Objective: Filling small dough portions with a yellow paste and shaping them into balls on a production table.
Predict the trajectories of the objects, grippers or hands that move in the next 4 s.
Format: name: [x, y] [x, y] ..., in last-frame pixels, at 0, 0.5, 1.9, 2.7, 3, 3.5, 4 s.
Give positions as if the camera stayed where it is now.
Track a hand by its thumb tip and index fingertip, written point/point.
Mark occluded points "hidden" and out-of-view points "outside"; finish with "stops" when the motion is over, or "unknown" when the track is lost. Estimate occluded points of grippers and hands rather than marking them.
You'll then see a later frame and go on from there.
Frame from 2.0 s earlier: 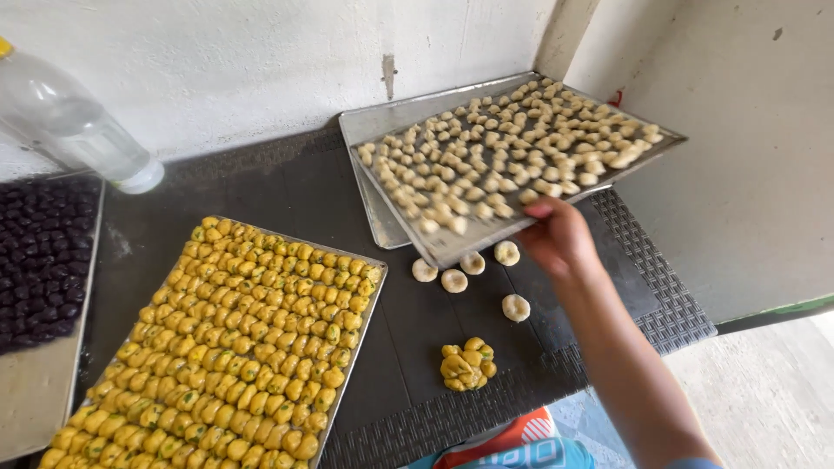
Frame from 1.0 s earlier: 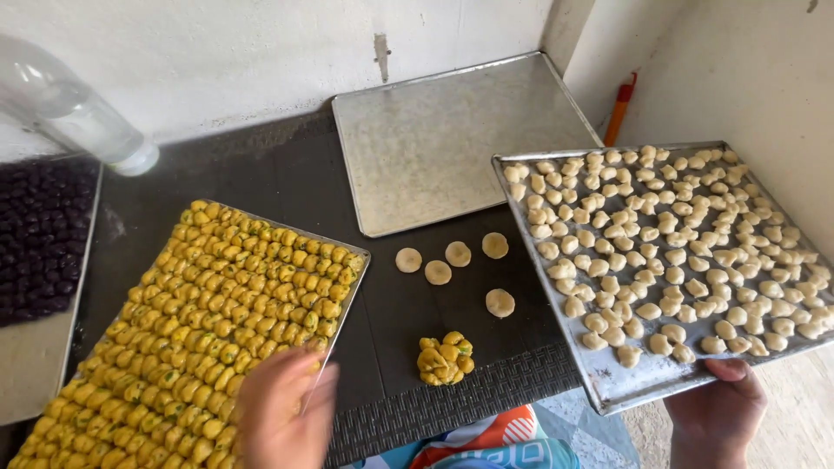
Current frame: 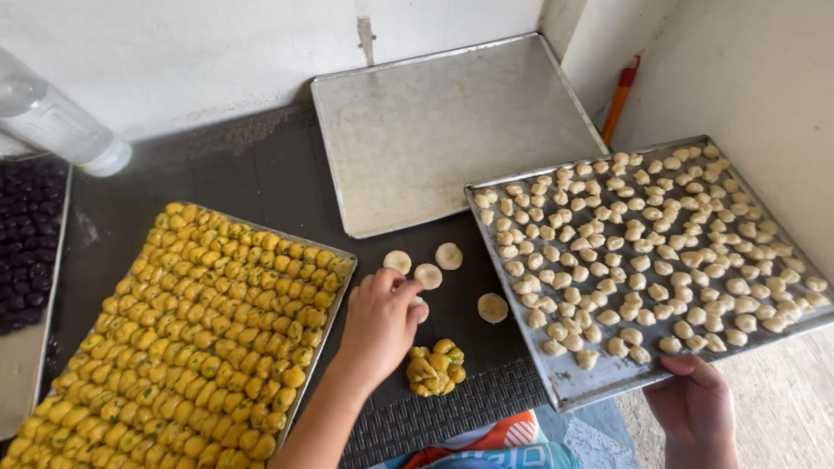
metal tray of white dough portions: [648, 261] [656, 264] [614, 257] stops
metal tray of yellow paste balls: [189, 345] [189, 345] [166, 377] [284, 265] [419, 131] [457, 115] [447, 100]
dimpled round dough disc: [491, 307] [483, 311] hidden hidden [461, 310] stops
left hand: [421, 307]/[424, 290] [489, 318]/[486, 301] unknown
right hand: [667, 362]/[676, 303] [668, 364]/[655, 366] [255, 245]/[288, 239] [422, 121]/[421, 166] [594, 48]/[557, 114] [587, 46]/[582, 86] [753, 220]/[763, 230]

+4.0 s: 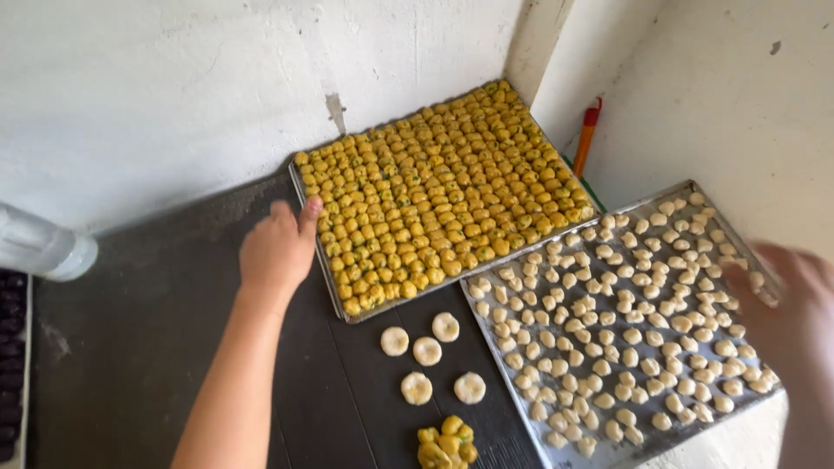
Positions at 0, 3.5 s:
metal tray of yellow paste balls: [437, 195] [453, 185]
left hand: [321, 205]/[298, 239] outside
right hand: [737, 266]/[745, 269] [403, 308]/[382, 319]

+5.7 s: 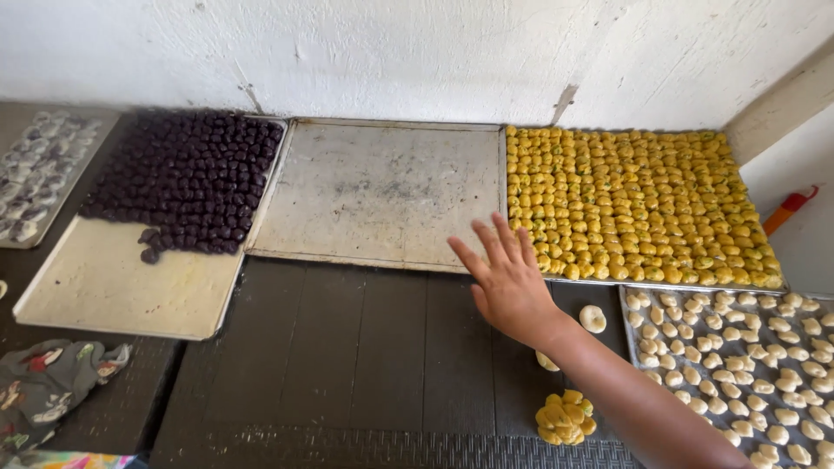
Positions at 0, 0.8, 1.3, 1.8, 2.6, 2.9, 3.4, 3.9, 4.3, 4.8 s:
dimpled round dough disc: [593, 318] [593, 318] [593, 318] [593, 318] [593, 318] [593, 318] [593, 318] [593, 318] [587, 326] [504, 255]
dimpled round dough disc: [547, 361] [547, 361] [547, 361] [547, 361] [547, 361] [547, 361] [547, 361] [547, 361] [550, 359] [468, 252]
clump of yellow paste: [566, 417] [566, 417] [566, 417] [566, 417] [566, 417] [566, 417] [569, 424] [587, 427] [562, 421] [562, 421]
right hand: [474, 283]/[452, 233] [504, 288]/[504, 221] [638, 425]/[642, 386] [617, 411]/[617, 376] [622, 419]/[609, 392] [606, 429]/[585, 403] [589, 437]/[588, 388] [602, 368]/[590, 344] [582, 333]/[585, 315] [502, 260]/[494, 239]

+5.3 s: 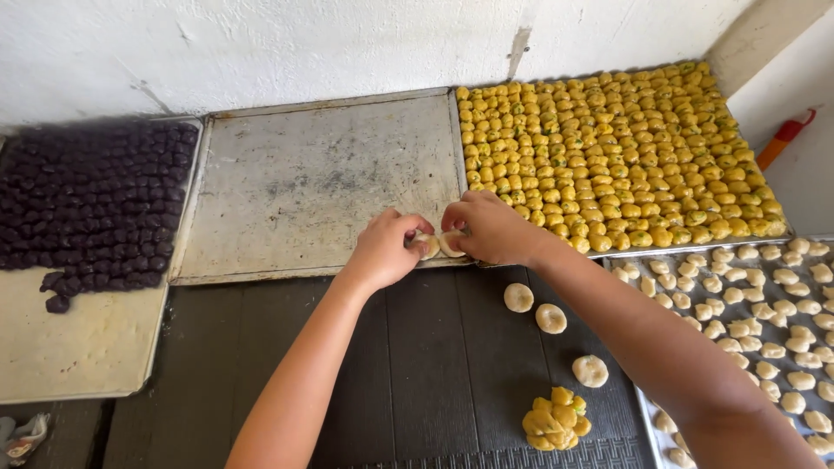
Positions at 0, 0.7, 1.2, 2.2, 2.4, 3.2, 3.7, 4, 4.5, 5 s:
dimpled round dough disc: [519, 297] [518, 311] [375, 247] stops
dimpled round dough disc: [551, 318] [551, 318] [551, 318] [551, 318] [559, 322] [344, 254] stops
dimpled round dough disc: [589, 371] [593, 379] [402, 245] stops
clump of yellow paste: [556, 419] [556, 419] [556, 419] [556, 419] [556, 419] [567, 434] [558, 432] [571, 418] [589, 381] [589, 381]
small white dough portion: hidden hidden hidden hidden hidden hidden hidden hidden [623, 275] [522, 413]
left hand: [426, 249]/[427, 235] [523, 321]/[516, 302] [381, 249]/[378, 230] [415, 267]/[429, 251] [549, 323]/[551, 312] [346, 249]/[346, 241] [346, 259]/[345, 238] [424, 413]/[423, 390] [413, 415]/[415, 401] [470, 438]/[474, 425]
right hand: [452, 248]/[449, 233] [584, 386]/[586, 371] [403, 255]/[391, 229] [468, 246]/[456, 235] [592, 341]/[573, 320] [586, 439]/[589, 426] [516, 457]/[527, 407] [529, 402]/[554, 388] [636, 281]/[623, 267] [532, 426]/[513, 412]

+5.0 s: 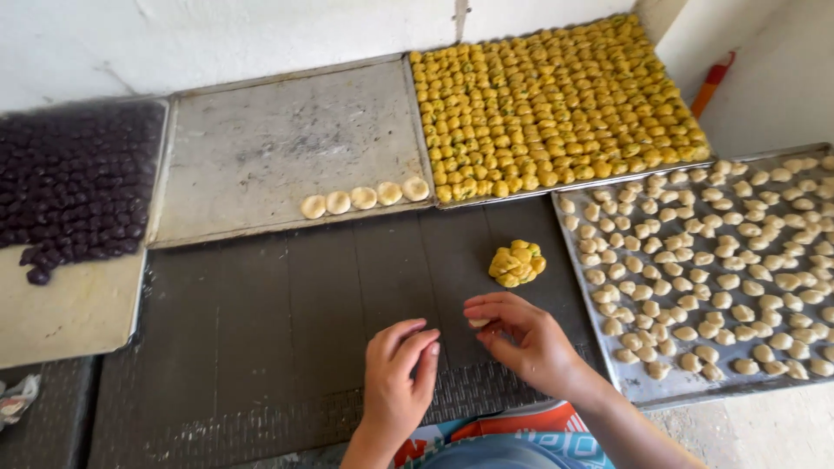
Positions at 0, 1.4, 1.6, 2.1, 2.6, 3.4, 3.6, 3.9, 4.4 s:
small white dough portion: [478, 320] [468, 333] [469, 335] [468, 337] [467, 342] [463, 327] [455, 341] stops
small piece of yellow paste: hidden [543, 262] [551, 267] [482, 321] [476, 326] [465, 335] hidden hidden hidden
left hand: [431, 344]/[436, 334] [479, 381]/[466, 328] [478, 380]/[465, 328] [459, 331]/[457, 322] [461, 347]/[461, 322] [463, 338]/[458, 321] [455, 350]/[458, 337] [459, 340]/[455, 329] [453, 355]/[440, 319]
right hand: [487, 331]/[470, 320] [543, 278]/[525, 256] [541, 284]/[540, 267] [481, 334]/[478, 307] [468, 344]/[465, 334] [471, 335]/[459, 337] [468, 346]/[451, 329] [477, 347]/[459, 325] [453, 345]/[454, 310]

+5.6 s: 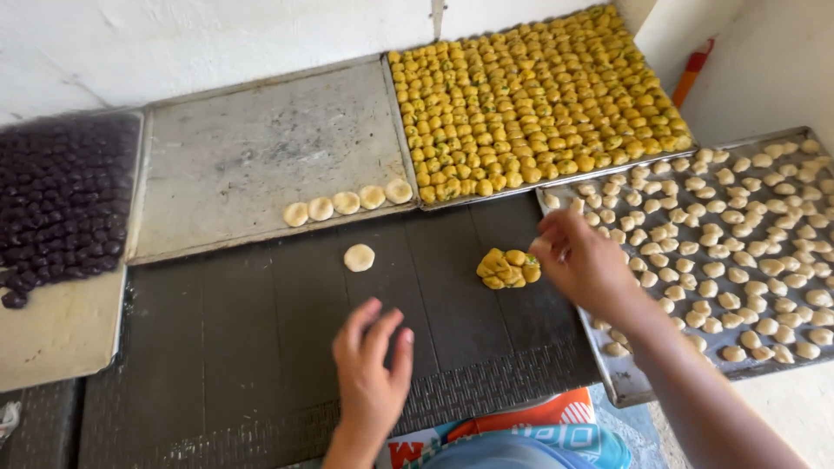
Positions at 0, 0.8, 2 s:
small white dough portion: [540, 246] [455, 336] [456, 342]
left hand: [405, 332]/[399, 315] [465, 376]/[448, 327] [442, 334]/[441, 342]
right hand: [535, 250]/[538, 240] [473, 350]/[462, 307] [462, 356]/[456, 341]

